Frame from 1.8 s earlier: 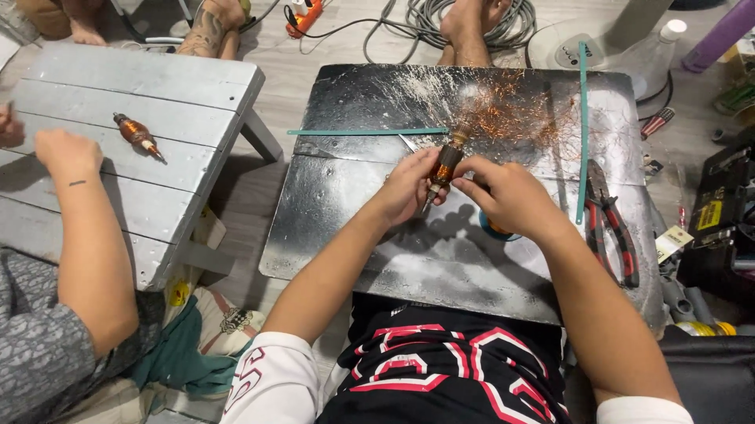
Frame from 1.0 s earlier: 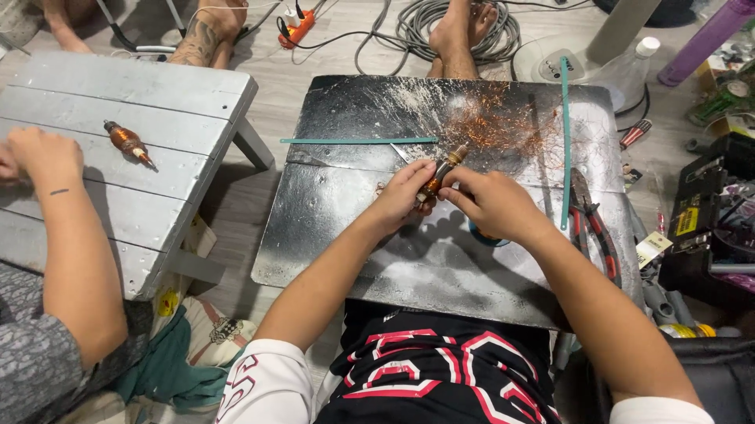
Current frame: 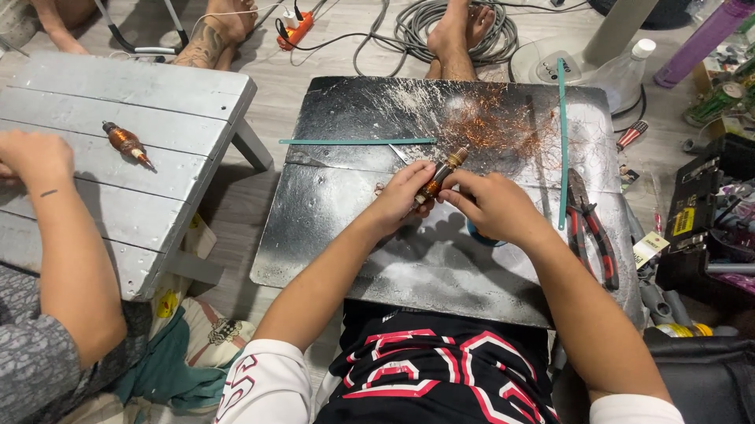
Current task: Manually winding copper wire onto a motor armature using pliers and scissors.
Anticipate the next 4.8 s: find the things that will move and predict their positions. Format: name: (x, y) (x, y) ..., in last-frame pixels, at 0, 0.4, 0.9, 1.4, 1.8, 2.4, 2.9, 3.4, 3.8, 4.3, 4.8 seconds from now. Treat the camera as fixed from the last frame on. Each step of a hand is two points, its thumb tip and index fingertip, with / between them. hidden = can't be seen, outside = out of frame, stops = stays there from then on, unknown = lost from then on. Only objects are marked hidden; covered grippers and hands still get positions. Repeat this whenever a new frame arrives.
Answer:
left hand: (432, 165)/(439, 172) (431, 164)/(440, 172) (431, 166)/(440, 173) (431, 166)/(437, 174) (431, 167)/(437, 174) (435, 169)/(439, 174) (438, 183)/(442, 176) (427, 182)/(440, 170) (428, 167)/(441, 164) (424, 155)/(439, 155) (443, 175)/(442, 170)

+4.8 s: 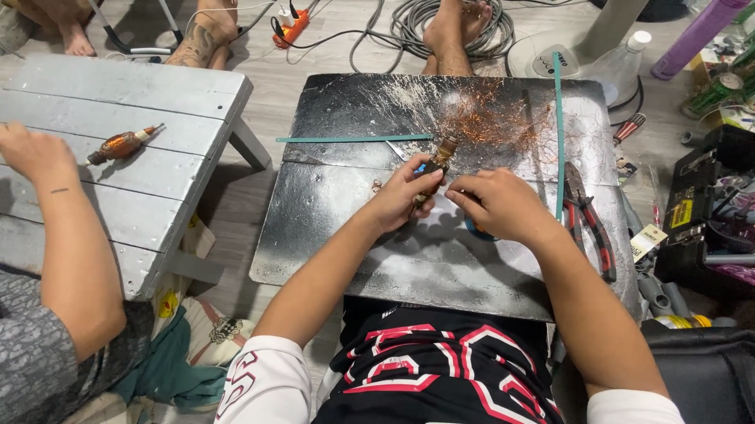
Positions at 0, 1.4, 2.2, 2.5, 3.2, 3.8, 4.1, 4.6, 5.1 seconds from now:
copper-wound motor armature: (433, 173) (438, 175) (430, 175) (428, 177) (436, 186) (441, 183) (443, 185) (451, 186) (458, 188)
left hand: (440, 171)/(439, 165) (426, 165)/(442, 157) (432, 173)/(447, 163) (426, 165)/(438, 171) (427, 165)/(440, 161) (452, 187)/(448, 177) (448, 185)/(458, 171) (451, 176)/(453, 170) (454, 174)/(461, 169)
right hand: (454, 192)/(453, 195) (455, 194)/(449, 184) (450, 202)/(453, 197) (448, 200)/(462, 205) (449, 204)/(460, 206) (458, 203)/(466, 203) (462, 205)/(463, 198) (458, 202)/(470, 197) (467, 202)/(473, 203)

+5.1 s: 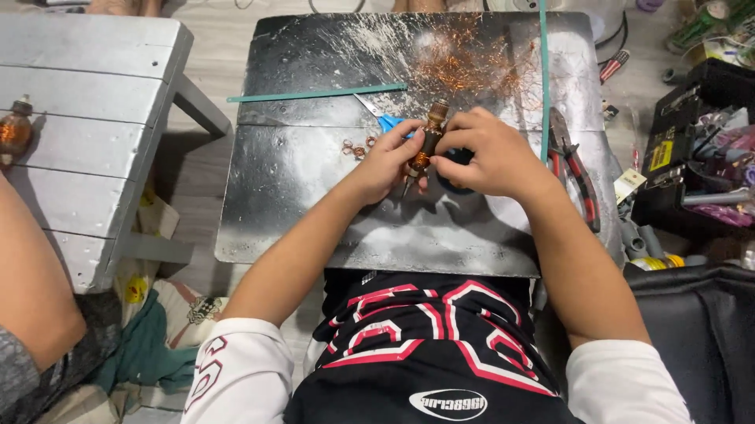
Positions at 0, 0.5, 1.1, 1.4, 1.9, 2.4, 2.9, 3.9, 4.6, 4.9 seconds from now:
copper-wound motor armature: (426, 145) (413, 142) (414, 141) (422, 144) (423, 134) (417, 137) (411, 137) (420, 144) (422, 150) (422, 153)
left hand: (420, 130)/(429, 123) (398, 123)/(416, 122) (402, 127)/(413, 120) (418, 143)/(428, 133) (421, 130)/(429, 114) (409, 127)/(421, 118) (400, 128)/(417, 117) (415, 136)/(430, 125) (423, 157)/(431, 152) (423, 151)/(434, 150)
right hand: (435, 162)/(442, 162) (420, 155)/(430, 148) (425, 158)/(435, 151) (436, 161)/(445, 148) (426, 155)/(439, 150) (426, 158)/(437, 154) (425, 154)/(430, 147) (438, 168)/(438, 152) (436, 171)/(438, 159) (439, 167)/(443, 148)

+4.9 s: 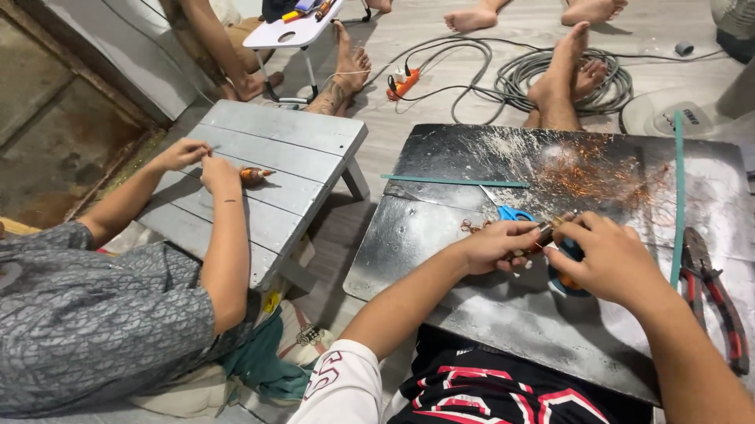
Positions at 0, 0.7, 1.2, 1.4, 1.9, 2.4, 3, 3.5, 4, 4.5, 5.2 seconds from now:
copper-wound motor armature: (538, 238) (522, 212) (510, 208) (525, 212) (538, 225) (538, 228) (535, 225) (533, 225) (532, 224) (531, 224) (538, 222)
left hand: (539, 236)/(550, 238) (509, 204)/(520, 197) (511, 205)/(519, 207) (527, 203)/(534, 197) (535, 214)/(544, 207) (548, 240)/(556, 223) (538, 234)/(552, 212) (532, 236)/(551, 214) (531, 236)/(550, 209) (529, 233)/(548, 207) (529, 209)/(545, 203)
right hand: (553, 254)/(560, 238) (529, 228)/(552, 219) (531, 218)/(537, 220) (542, 242)/(552, 245) (556, 243)/(563, 248) (554, 239)/(561, 244) (549, 240)/(558, 246) (548, 242)/(558, 247) (548, 244)/(560, 248) (548, 245)/(560, 249) (555, 243)/(560, 240)

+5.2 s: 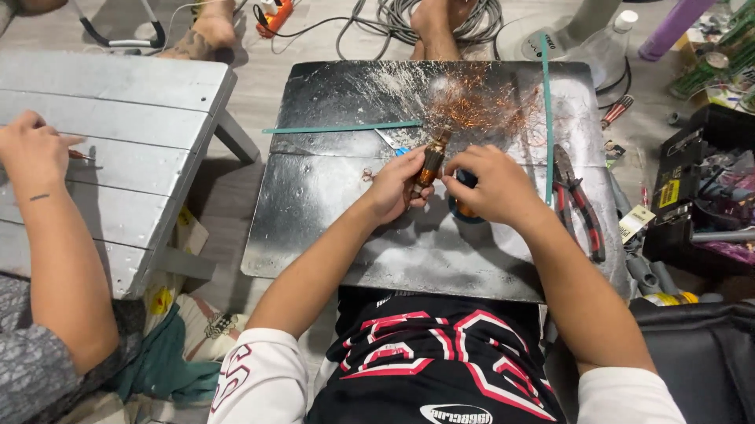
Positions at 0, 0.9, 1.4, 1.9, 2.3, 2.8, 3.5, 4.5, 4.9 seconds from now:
copper-wound motor armature: (431, 163) (429, 167) (424, 172) (431, 172) (431, 173) (431, 179) (430, 177) (424, 178) (419, 179)
left hand: (421, 151)/(435, 143) (414, 152)/(433, 144) (424, 158)/(432, 149) (421, 154)/(437, 157) (422, 155)/(438, 154) (430, 166)/(440, 159) (422, 157)/(439, 171) (414, 150)/(434, 152) (425, 155)/(422, 164)
right hand: (447, 181)/(452, 178) (440, 186)/(449, 187) (438, 195)/(448, 188) (440, 193)/(450, 182) (437, 195)/(450, 182) (434, 198)/(450, 185) (436, 196)/(452, 181) (428, 190)/(444, 178) (432, 184)/(433, 181)

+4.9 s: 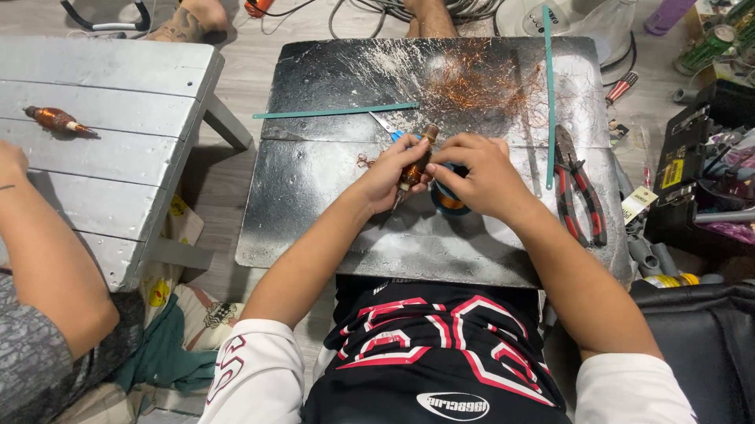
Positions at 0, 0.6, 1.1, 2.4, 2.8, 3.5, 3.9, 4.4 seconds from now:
copper-wound motor armature: (416, 163) (411, 154) (402, 148) (401, 148) (408, 150) (413, 156) (418, 156) (420, 159)
blue spool of copper wire: (452, 190) (459, 182) (473, 190) (525, 181) stops
left hand: (423, 138)/(421, 147) (411, 126)/(418, 132) (400, 122)/(411, 129) (396, 122)/(413, 128) (401, 121)/(424, 128) (419, 130)/(432, 145) (407, 123)/(435, 143) (423, 140)/(439, 149)
right hand: (430, 168)/(431, 165) (443, 161)/(440, 149) (460, 155)/(473, 148) (437, 173)/(432, 165) (442, 171)/(439, 175) (438, 173)/(443, 181) (438, 173)/(447, 181) (439, 172)/(450, 182)

